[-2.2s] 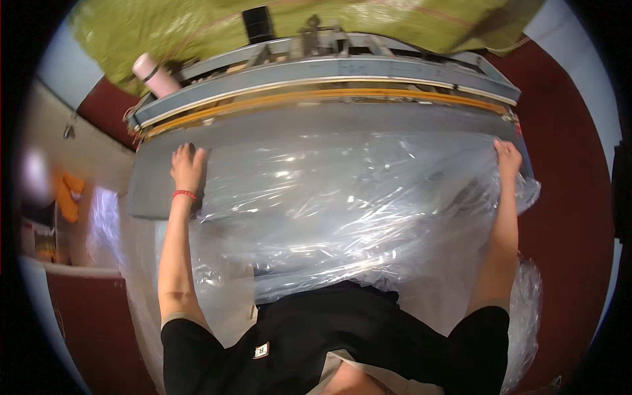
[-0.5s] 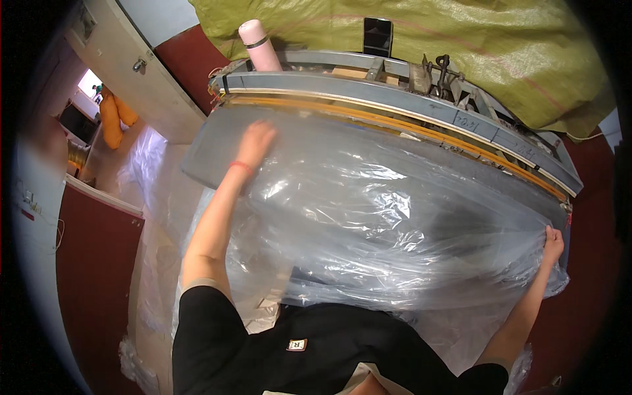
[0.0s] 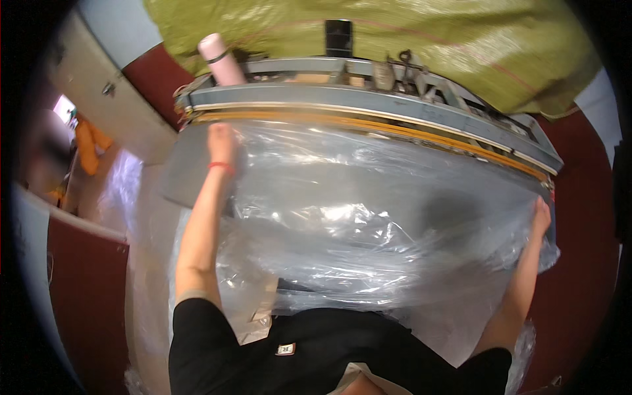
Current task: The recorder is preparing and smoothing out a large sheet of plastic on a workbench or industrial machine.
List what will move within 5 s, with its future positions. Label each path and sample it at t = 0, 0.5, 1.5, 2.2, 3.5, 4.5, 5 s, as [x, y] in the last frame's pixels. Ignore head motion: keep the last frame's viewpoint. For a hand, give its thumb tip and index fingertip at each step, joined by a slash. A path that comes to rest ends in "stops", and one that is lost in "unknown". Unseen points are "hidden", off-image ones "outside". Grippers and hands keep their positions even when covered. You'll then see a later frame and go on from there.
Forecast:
large clear plastic sheet: [365, 217] [375, 208] [402, 244] [323, 234] [383, 246] [342, 227] [430, 240]
left hand: [235, 122]/[235, 125] [223, 111]/[223, 117] [254, 248]/[252, 238] [136, 180]/[137, 169] [268, 290]/[274, 290] [206, 148]/[199, 139] [263, 112]/[265, 112]
right hand: [540, 202]/[539, 204] [528, 170]/[528, 175] [546, 245]/[550, 248] [428, 146]/[426, 153] [548, 216]/[546, 214] [554, 230]/[554, 234] [546, 216]/[545, 218]

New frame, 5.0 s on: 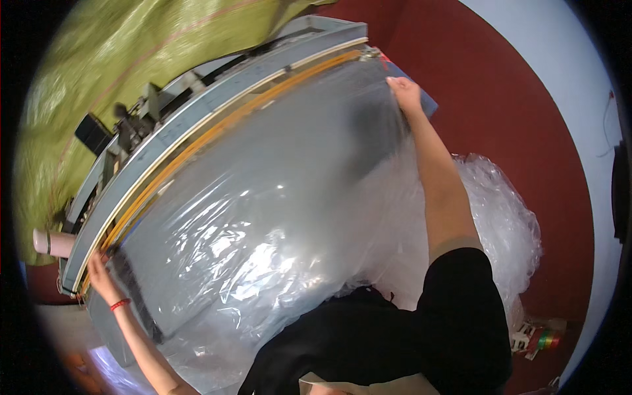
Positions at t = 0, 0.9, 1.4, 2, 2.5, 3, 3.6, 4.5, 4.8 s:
large clear plastic sheet: [281, 222] [288, 244] [210, 313] [233, 270] [237, 265] [236, 242] [233, 232] [213, 297] [208, 331]
left hand: [96, 260]/[99, 256] [219, 359]/[237, 344] unknown
right hand: [388, 80]/[390, 82] [402, 79]/[401, 81] [400, 74]/[403, 80] [403, 75]/[406, 80] [431, 84]/[427, 89] [397, 54]/[398, 57] [357, 51]/[360, 54] [330, 46]/[332, 31] [138, 290]/[126, 277]

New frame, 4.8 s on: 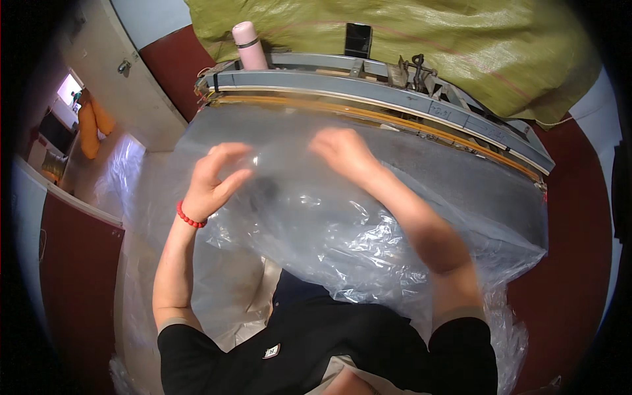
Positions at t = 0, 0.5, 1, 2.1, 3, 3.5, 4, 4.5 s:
large clear plastic sheet: [341, 227] [384, 256] [376, 264] [310, 194] [417, 253] [430, 248] [369, 257] [372, 240]
left hand: [245, 165]/[246, 157] [296, 247]/[293, 242] [308, 261]/[312, 249] [180, 95]/[178, 95] [469, 231]/[473, 224] [430, 273]/[446, 275] [350, 281]/[361, 263] [288, 240]/[292, 239]
right hand: [318, 150]/[320, 134] [541, 222]/[539, 225] [566, 257]/[564, 263] [559, 231]/[558, 232] [544, 227]/[546, 232] stops

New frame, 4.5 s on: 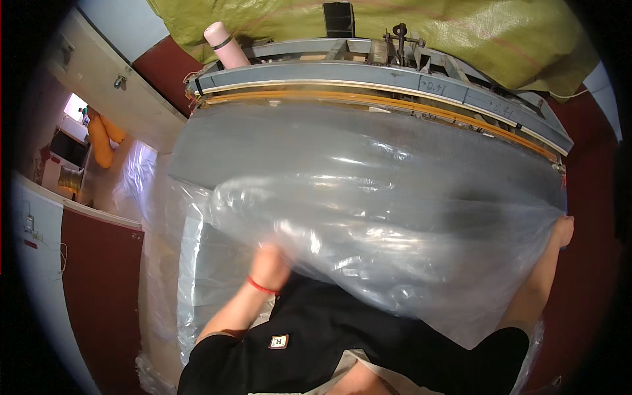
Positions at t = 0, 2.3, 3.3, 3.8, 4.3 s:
large clear plastic sheet: [370, 232] [392, 193] [377, 198] [303, 220] [349, 210]
left hand: [277, 236]/[282, 234] [208, 105]/[209, 109] [215, 115]/[216, 115] [195, 152]/[190, 138] [283, 217]/[286, 219]
right hand: [567, 215]/[568, 218] [554, 159]/[552, 163] [581, 200]/[581, 200] [280, 126]/[285, 105] [464, 126]/[466, 130]

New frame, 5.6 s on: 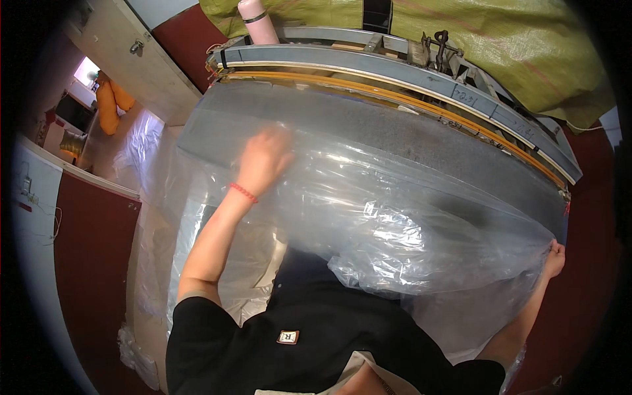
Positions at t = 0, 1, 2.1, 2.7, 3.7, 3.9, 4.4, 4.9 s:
large clear plastic sheet: [380, 222] [407, 206] [410, 203] [377, 237] [360, 201] [373, 209] [429, 240] [425, 235]
left hand: [287, 152]/[285, 135] [257, 82]/[260, 89] [263, 90]/[262, 99] [332, 135]/[323, 137] [239, 122]/[222, 105] [245, 114]/[231, 100] [498, 193]/[500, 192] [479, 318]/[489, 310]
right hand: [557, 240]/[556, 246] [565, 202]/[564, 205] [569, 213]/[568, 212] [467, 146]/[465, 123] [553, 208]/[552, 206] [562, 243]/[563, 247] [564, 236]/[562, 241] [564, 232]/[562, 236]

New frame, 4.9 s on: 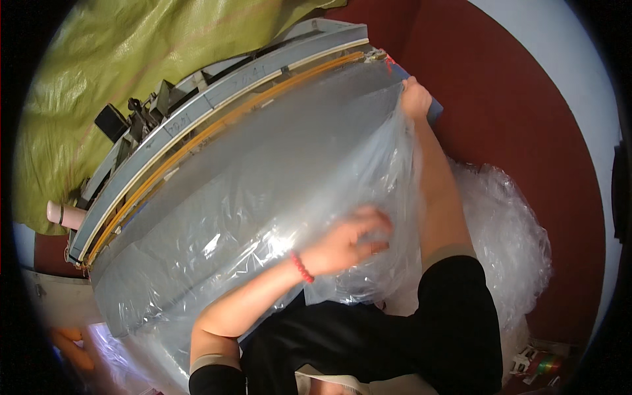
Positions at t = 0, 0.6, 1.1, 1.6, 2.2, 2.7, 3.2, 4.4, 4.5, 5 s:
large clear plastic sheet: [296, 222] [300, 234] [265, 265] [224, 288] [183, 293] [224, 265] [237, 255] [235, 219] [234, 220] [221, 249]
left hand: [381, 250]/[388, 230] [363, 269]/[374, 254] [218, 379]/[230, 378] [146, 379]/[132, 365] unknown
right hand: [406, 82]/[410, 86] [405, 81]/[410, 86] [404, 81]/[410, 83] [408, 80]/[414, 83] [408, 79]/[413, 83] [412, 80]/[418, 84] [446, 80]/[441, 81] [367, 56]/[370, 60] [371, 57]/[370, 60] [209, 93]/[212, 79]

